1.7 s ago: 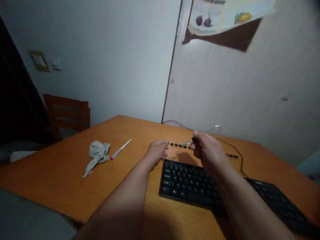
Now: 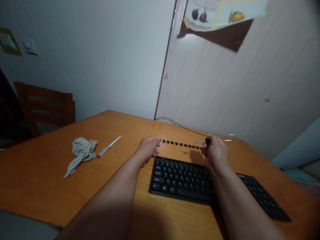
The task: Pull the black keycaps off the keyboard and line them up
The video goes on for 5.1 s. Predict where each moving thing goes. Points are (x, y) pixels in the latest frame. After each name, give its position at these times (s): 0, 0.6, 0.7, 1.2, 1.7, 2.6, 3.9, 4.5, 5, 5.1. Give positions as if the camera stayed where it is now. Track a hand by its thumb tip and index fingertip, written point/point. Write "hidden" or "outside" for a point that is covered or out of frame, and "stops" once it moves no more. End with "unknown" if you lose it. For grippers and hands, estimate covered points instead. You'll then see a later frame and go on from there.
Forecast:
wire keycap puller with black handle: (208, 141) (217, 142) (223, 142) (215, 140) (181, 144) (166, 150) (162, 153) (165, 154) (168, 153) (172, 150)
left hand: (160, 140)/(160, 146) (160, 140)/(159, 146) (160, 140)/(159, 146) (160, 140)/(159, 145) (160, 140)/(159, 146) (160, 141)/(160, 146) (160, 142)/(160, 147) (161, 143)/(162, 148) (163, 150)/(161, 152) (164, 149)/(161, 152)
right hand: (207, 135)/(208, 140) (214, 137)/(218, 141) (219, 136)/(224, 141) (213, 134)/(215, 139) (174, 141)/(176, 148) (159, 151)/(162, 156) (156, 155)/(154, 155) (156, 155)/(159, 158) (161, 153)/(164, 159) (163, 151)/(167, 158)

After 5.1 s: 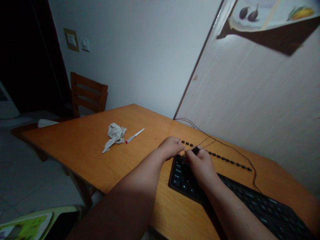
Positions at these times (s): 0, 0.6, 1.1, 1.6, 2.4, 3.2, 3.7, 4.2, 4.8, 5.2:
wire keycap puller with black handle: (195, 151) (208, 149) (208, 149) (224, 147) (242, 163) (242, 162) stops
black keycap: hidden (194, 152) (196, 148) (188, 142) (190, 143) (194, 144) (192, 144) (189, 144) stops
left hand: (183, 149)/(181, 151) (190, 151)/(191, 150) (191, 155)/(192, 152) (182, 146)/(182, 142) (178, 142)/(176, 141) (181, 142)/(178, 143) (179, 142)/(178, 142) (180, 138)/(177, 140) (179, 144)/(177, 141) (177, 145)/(176, 142)
right hand: (185, 150)/(188, 158) (198, 145)/(196, 152) (198, 143)/(198, 150) (214, 140)/(214, 145) (233, 157)/(230, 159) (234, 157)/(231, 158) (235, 158)/(230, 159) (233, 157)/(229, 158) stops

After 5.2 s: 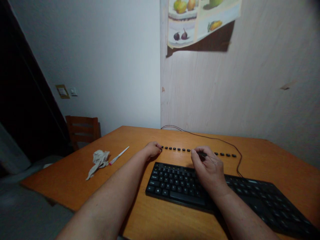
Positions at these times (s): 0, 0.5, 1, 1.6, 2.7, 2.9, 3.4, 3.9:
wire keycap puller with black handle: (202, 155) (201, 155) (201, 155) (203, 154) (172, 156) (169, 156) (163, 156) (165, 158)
right hand: (194, 152)/(194, 155) (194, 152)/(194, 155) (194, 152)/(194, 155) (194, 151)/(194, 159) (164, 156)/(167, 164) (161, 157)/(166, 164) (157, 159)/(161, 164) (159, 159)/(163, 166)

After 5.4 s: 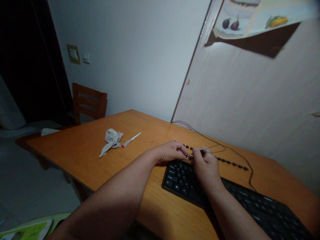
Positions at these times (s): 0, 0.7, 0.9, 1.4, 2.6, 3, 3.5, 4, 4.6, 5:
wire keycap puller with black handle: (202, 153) (203, 150) (195, 151) (192, 152) (184, 144) (183, 144) (183, 144) (191, 137) (197, 148) (190, 155)
black keycap: (186, 156) (183, 152) (183, 150) (183, 153) (179, 146) stops
left hand: (187, 160)/(188, 156) (183, 156)/(184, 152) (183, 153)/(184, 150) (182, 155)/(184, 150) (168, 144)/(168, 145) (168, 144)/(169, 145) (168, 145)/(169, 145) (168, 145)/(169, 146) (173, 145)/(174, 147) (176, 146)/(176, 149)
right hand: (194, 148)/(193, 157) (199, 146)/(194, 149) (188, 152)/(188, 151) (185, 154)/(183, 152) (182, 149)/(182, 148) (181, 149)/(180, 149) (181, 149)/(181, 149) (189, 134)/(186, 140) (192, 149)/(188, 154) (186, 157)/(183, 160)

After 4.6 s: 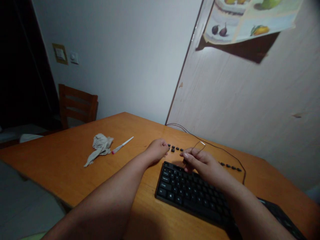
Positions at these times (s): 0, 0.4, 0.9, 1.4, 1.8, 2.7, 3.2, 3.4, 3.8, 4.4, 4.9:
wire keycap puller with black handle: (190, 153) (184, 160) (183, 163) (184, 162) (188, 160) (197, 157) (185, 165) (185, 166) (184, 167) (184, 165) (188, 162)
black keycap: hidden hidden hidden hidden hidden hidden hidden hidden (176, 168) (177, 167) (178, 162)
left hand: (167, 149)/(168, 151) (170, 151)/(170, 153) (171, 155)/(172, 155) (173, 158)/(174, 158) (176, 163)/(176, 164) (173, 165)/(176, 166) (173, 159)/(172, 161) (171, 161)/(169, 163) (174, 168)/(168, 170) (176, 170)/(171, 168) (177, 161)/(174, 162)
right hand: (185, 154)/(182, 160) (180, 163)/(177, 166) (177, 166)/(175, 170) (175, 162)/(177, 169) (178, 159)/(183, 166) (188, 153)/(189, 160) (181, 167)/(178, 168) (181, 170)/(179, 173) (179, 171)/(178, 175) (178, 172)/(178, 168) (181, 166)/(179, 164)

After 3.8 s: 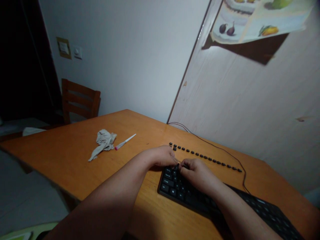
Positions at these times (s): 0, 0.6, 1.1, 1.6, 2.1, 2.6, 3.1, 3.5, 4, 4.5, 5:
wire keycap puller with black handle: (186, 165) (187, 164) (190, 160) (193, 151) (186, 148) (185, 148) (184, 148) (184, 148) (197, 143) (205, 151) (196, 160)
black keycap: (178, 166) (180, 165) (181, 160) (185, 152) (180, 150) stops
left hand: (176, 166)/(171, 168) (178, 168)/(174, 166) (180, 159)/(177, 160) (172, 151)/(170, 152) (171, 153)/(169, 153) (171, 154)/(169, 153) (171, 154)/(169, 154) (171, 154)/(169, 154) (171, 155)/(169, 155) (174, 157)/(171, 157) (177, 160)/(174, 161)
right hand: (182, 169)/(180, 173) (180, 170)/(180, 167) (183, 164)/(181, 162) (187, 156)/(187, 154) (182, 154)/(183, 152) (181, 154)/(182, 152) (181, 154)/(181, 152) (180, 154)/(181, 153) (194, 143)/(191, 147) (202, 148)/(194, 153) (190, 164)/(188, 164)

